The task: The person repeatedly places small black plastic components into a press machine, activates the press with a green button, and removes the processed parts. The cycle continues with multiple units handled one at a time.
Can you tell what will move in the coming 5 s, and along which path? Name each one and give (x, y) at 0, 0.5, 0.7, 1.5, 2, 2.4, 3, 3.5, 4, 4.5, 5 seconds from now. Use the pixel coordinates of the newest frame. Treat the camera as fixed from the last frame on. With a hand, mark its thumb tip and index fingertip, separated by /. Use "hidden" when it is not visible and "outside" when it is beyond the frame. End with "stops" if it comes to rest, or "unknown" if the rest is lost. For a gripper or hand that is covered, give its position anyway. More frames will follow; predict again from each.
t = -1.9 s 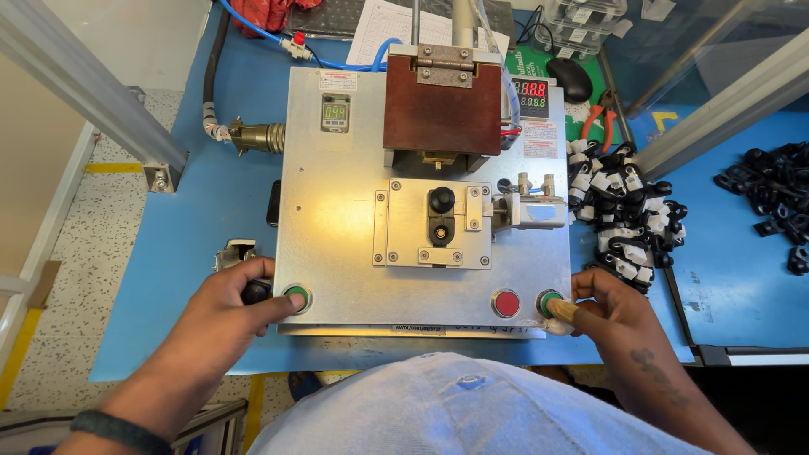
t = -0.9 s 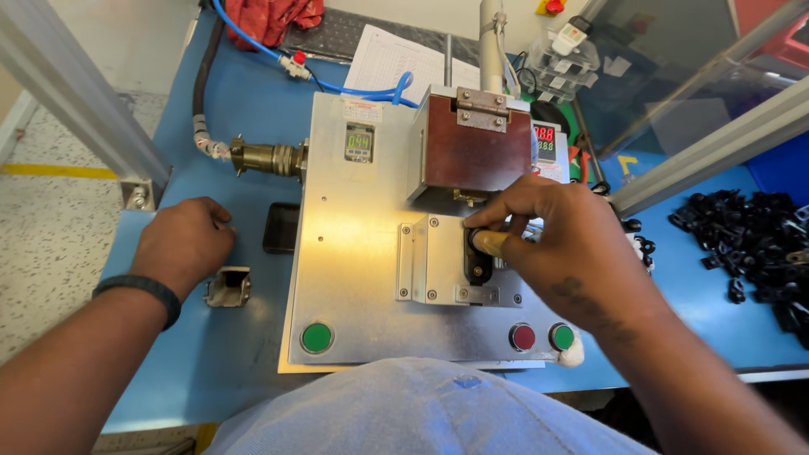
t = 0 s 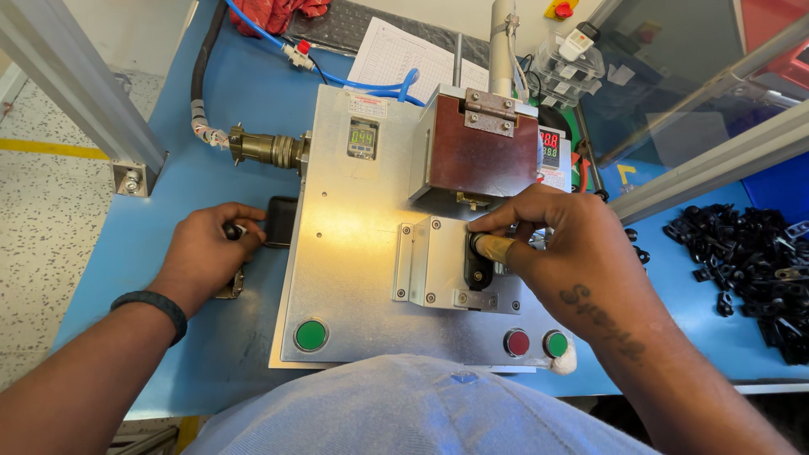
black plastic component: (233, 231) (250, 229) (254, 219) (221, 249) (261, 339) (266, 344) (447, 286) (410, 237) (167, 326) (216, 327) (258, 335)
black plastic component: (478, 262) (478, 262) (478, 262) (478, 262) (478, 262) (478, 262) (478, 262) (450, 233) (223, 305) (249, 318) (275, 327)
black plastic component: hidden hidden hidden hidden hidden hidden (621, 274) (520, 230) (477, 272) (560, 345) (521, 268)
left hand: (261, 238)/(265, 216) (276, 264)/(276, 194) (285, 259)/(288, 198) (260, 258)/(265, 234) (318, 343)/(301, 333) (323, 342)/(305, 325) (495, 292)/(480, 247) (473, 231)/(457, 215) (227, 294)/(227, 286) (275, 316)/(256, 306) (330, 343)/(313, 332)
right hand: (488, 247)/(479, 222) (491, 247)/(479, 224) (490, 249)/(476, 226) (488, 254)/(484, 225) (554, 351)/(558, 334) (552, 346)/(551, 341) (620, 278)/(628, 269) (533, 255)/(536, 232) (459, 294)/(477, 277) (552, 371)/(551, 328) (513, 303)/(508, 250)

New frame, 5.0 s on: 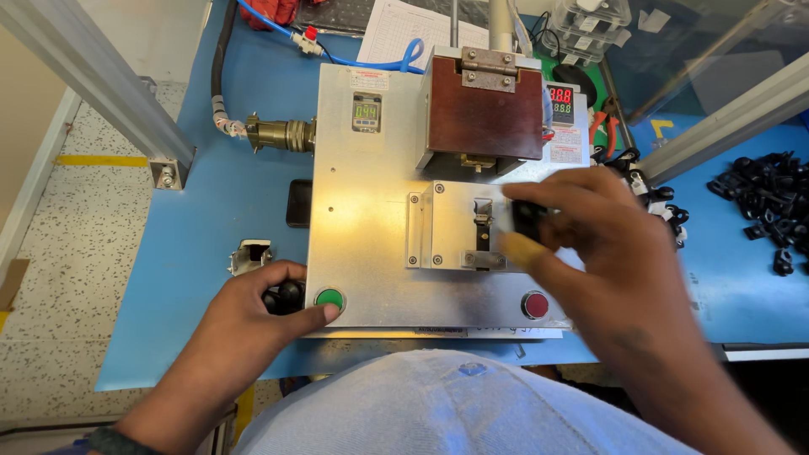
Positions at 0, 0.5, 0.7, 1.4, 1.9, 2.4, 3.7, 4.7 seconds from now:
black plastic component: (273, 301) (267, 297) (270, 299) (268, 307) (273, 306) (271, 305) (238, 298) (274, 290)
black plastic component: (291, 294) (286, 292) (288, 295) (287, 299) (289, 297) (287, 299) (267, 291) (286, 284)
black plastic component: (527, 220) (482, 217) (484, 217) (483, 225) stops
left hand: (341, 306)/(327, 298) (337, 296)/(327, 292) (339, 300)/(326, 298) (337, 307)/(324, 299) (339, 302)/(325, 296) (336, 305)/(322, 299) (296, 284)/(297, 286) (338, 303)/(316, 296)
right hand: (515, 253)/(509, 201) (462, 250)/(468, 179) (464, 245)/(472, 180) (467, 245)/(474, 186) (575, 313)/(588, 287) (574, 310)/(569, 307) (507, 227)/(495, 204) (574, 306)/(570, 303)

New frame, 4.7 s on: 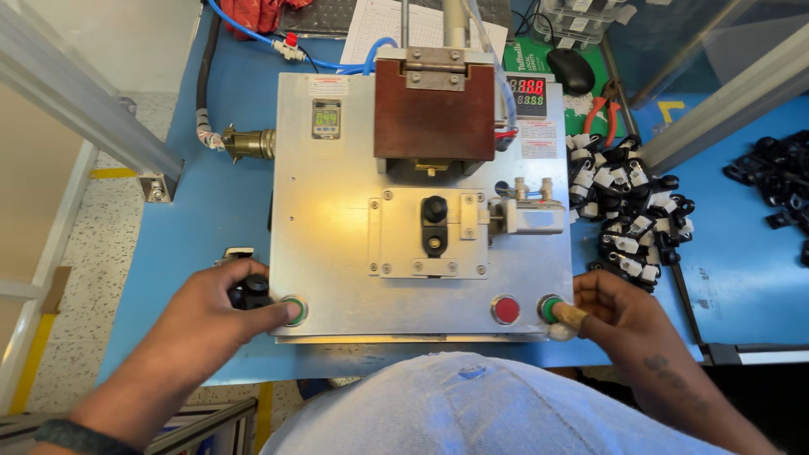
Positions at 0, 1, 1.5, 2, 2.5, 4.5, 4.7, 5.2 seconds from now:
black plastic component: (238, 296) (320, 248) (323, 177) (203, 311) (211, 308) hidden hidden hidden
black plastic component: (257, 289) (345, 239) (338, 169) (222, 300) (228, 300) hidden hidden hidden
black plastic component: (434, 225) (434, 225) (381, 189) (250, 297) (250, 295) hidden hidden hidden
black plastic component: hidden (651, 217) (465, 208) (436, 228) stops
thin brass-colored tool: hidden hidden hidden hidden hidden hidden (158, 333) (245, 310)
left hand: (302, 307)/(284, 300) (387, 247)/(362, 230) (390, 183)/(374, 169) (271, 303)/(259, 292) (287, 304)/(278, 290) outside (185, 327)/(192, 298) (283, 315)/(281, 300)
right hand: (555, 305)/(555, 302) (654, 224)/(650, 203) (460, 204)/(469, 187) (399, 213)/(418, 204) (547, 296)/(578, 267) (425, 229)/(415, 222) (422, 229)/(408, 221) (546, 291)/(564, 280)

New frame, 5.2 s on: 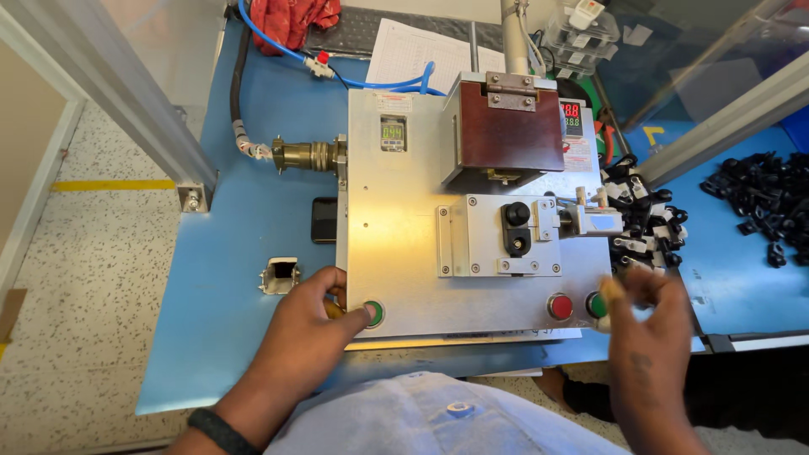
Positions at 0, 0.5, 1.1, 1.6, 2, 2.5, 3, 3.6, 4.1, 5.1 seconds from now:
black plastic component: (516, 227) (516, 227) (516, 227) (519, 223) (352, 221) (323, 310) (331, 310) (334, 310) stops
black plastic component: hidden hidden (629, 253) (642, 212) (518, 221) stops
thin brass-colored tool: (334, 308) (336, 307) (393, 259) (355, 237) (321, 217) hidden hidden hidden hidden hidden
left hand: (374, 310)/(362, 299) (381, 304)/(364, 297) (429, 261)/(404, 231) (550, 221)/(536, 194) (374, 215)/(358, 202) (360, 306)/(356, 299) (383, 307)/(371, 300) (391, 319)/(365, 296) (395, 327)/(360, 286) (381, 317)/(370, 303)
right hand: (605, 282)/(617, 273) (597, 303)/(590, 301) (639, 265)/(638, 241) (672, 222)/(658, 193) (507, 220)/(527, 207) (505, 224)/(517, 207) (600, 308)/(603, 294) (611, 276)/(617, 249) (523, 240)/(527, 225) (542, 216)/(537, 213)

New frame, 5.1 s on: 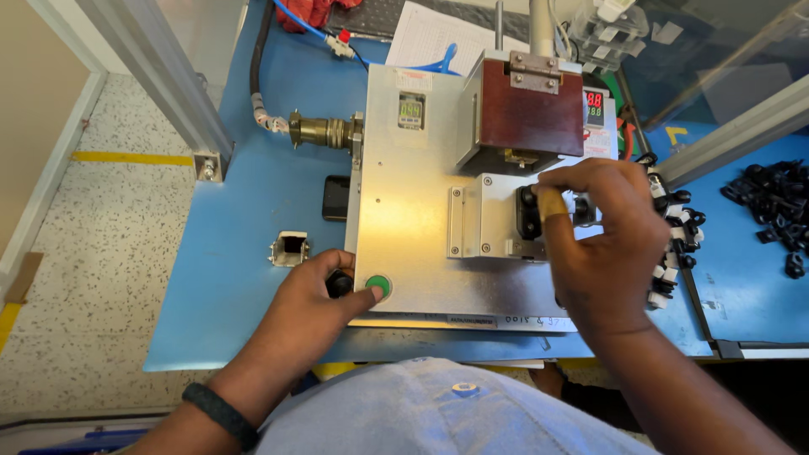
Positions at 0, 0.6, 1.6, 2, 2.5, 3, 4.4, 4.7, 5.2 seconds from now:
black plastic component: (339, 284) (333, 281) (313, 258) (478, 206) (331, 166) (298, 269) (288, 272) (286, 269) (283, 263)
black plastic component: (528, 212) (528, 212) (528, 212) (528, 212) (381, 166) (330, 271) (316, 262) (305, 270) (306, 252)
black plastic component: hidden hidden (665, 266) (690, 227) (529, 214) (516, 206) (519, 207) stops
left hand: (382, 291)/(372, 277) (384, 280)/(374, 277) (385, 259)/(360, 232) (551, 210)/(539, 171) (401, 155)/(386, 143) (342, 254)/(334, 249) (341, 251)/(327, 242) (322, 246)/(316, 232) (343, 250)/(338, 256)
right hand: (554, 195)/(549, 191) (602, 299)/(608, 278) (652, 280)/(652, 256) (692, 239)/(689, 216) (516, 187)/(529, 178) (497, 181)/(509, 172) (531, 211)/(535, 186) (534, 202)/(533, 193) (544, 187)/(542, 186)

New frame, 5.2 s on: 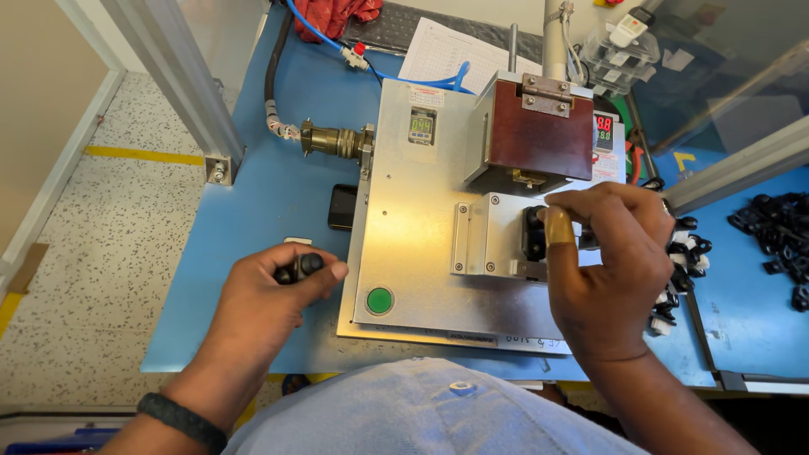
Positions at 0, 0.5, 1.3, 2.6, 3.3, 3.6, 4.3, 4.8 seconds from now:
black plastic component: (284, 274) (327, 284) (323, 277) (291, 283) (322, 287) (319, 290) (287, 304) hidden
black plastic component: (308, 265) (344, 283) (345, 278) (315, 272) (339, 283) (337, 287) (304, 296) (318, 289)
black plastic component: (535, 233) (535, 233) (535, 233) (332, 279) (347, 284) (344, 287) (321, 295) (338, 284)
left hand: (345, 266)/(340, 271) (383, 297)/(363, 285) (378, 289)/(348, 279) (349, 271)/(337, 261) (388, 295)/(368, 290) (384, 299)/(363, 296) (346, 291)/(338, 290) (366, 288)/(354, 286)
right hand: (551, 216)/(548, 215) (616, 314)/(645, 297) (625, 314)/(625, 304) (538, 230)/(532, 202) (612, 321)/(608, 313) (601, 327)/(603, 326) (531, 240)/(538, 229) (544, 228)/(542, 229)

